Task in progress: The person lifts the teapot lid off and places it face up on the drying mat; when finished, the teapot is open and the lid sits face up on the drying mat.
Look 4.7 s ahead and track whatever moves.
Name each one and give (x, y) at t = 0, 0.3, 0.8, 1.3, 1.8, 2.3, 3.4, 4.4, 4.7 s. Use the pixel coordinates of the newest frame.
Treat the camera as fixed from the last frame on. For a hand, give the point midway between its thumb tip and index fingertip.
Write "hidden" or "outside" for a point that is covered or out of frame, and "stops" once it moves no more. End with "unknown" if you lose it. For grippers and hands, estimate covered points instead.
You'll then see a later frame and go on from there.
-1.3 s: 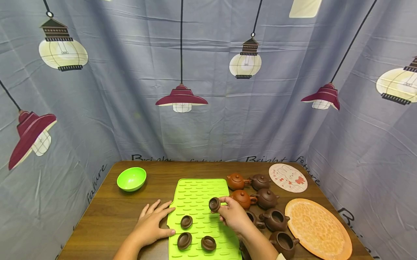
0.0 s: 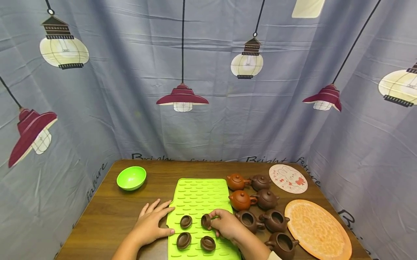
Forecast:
orange-red teapot lid: (240, 196) (240, 196) (240, 196) (240, 196) (240, 196) (240, 196) (237, 192) (226, 191) (214, 192)
right hand: (213, 224) (213, 223) (212, 223) (214, 221) (229, 199) (247, 191) (246, 193) (231, 192) (220, 192)

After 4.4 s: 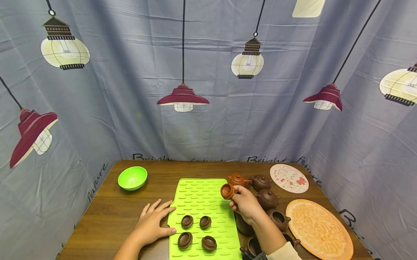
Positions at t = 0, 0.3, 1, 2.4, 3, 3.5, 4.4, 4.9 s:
orange-red teapot lid: (227, 191) (215, 192) (192, 201) (188, 204) (185, 206) stops
right hand: (232, 192) (221, 192) (198, 202) (196, 208) (195, 208) (200, 198) (250, 191) (264, 193)

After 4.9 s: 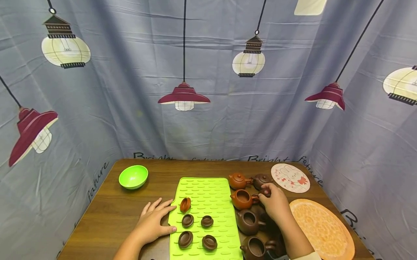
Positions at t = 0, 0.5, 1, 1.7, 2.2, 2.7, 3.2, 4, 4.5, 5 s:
dark brown teapot lid: (266, 192) (267, 195) (272, 194) (272, 193) (268, 191) (258, 187) (249, 185) (224, 186) (212, 193) (206, 201)
right hand: (265, 192) (266, 197) (275, 194) (275, 194) (275, 192) (267, 190) (255, 186) (228, 187) (218, 194) (213, 201)

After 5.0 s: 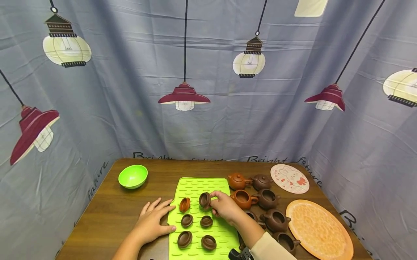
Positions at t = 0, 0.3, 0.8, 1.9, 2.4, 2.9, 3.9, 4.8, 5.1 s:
right hand: (212, 201) (211, 204) (211, 206) (214, 203) (220, 192) (232, 178) (242, 177) stops

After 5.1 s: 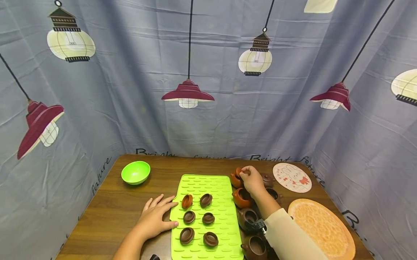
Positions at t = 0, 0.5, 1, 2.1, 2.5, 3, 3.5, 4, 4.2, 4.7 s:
small orange-red teapot lid: (239, 172) (241, 170) (240, 169) (207, 174) (198, 176) (192, 184) stops
right hand: (245, 173) (246, 171) (244, 170) (211, 175) (203, 178) (198, 185) (198, 188) stops

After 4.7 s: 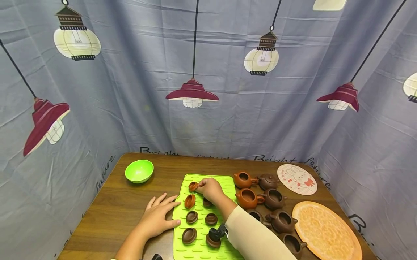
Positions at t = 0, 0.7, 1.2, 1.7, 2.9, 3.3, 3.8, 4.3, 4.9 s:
small dark brown teapot lid: (268, 178) (268, 178) (268, 178) (268, 178) (271, 176) (272, 172) (277, 169) (261, 164) (236, 166)
right hand: (199, 191) (204, 188) (239, 177) (274, 177) (278, 176) (278, 174) (280, 171) (263, 167) (239, 168)

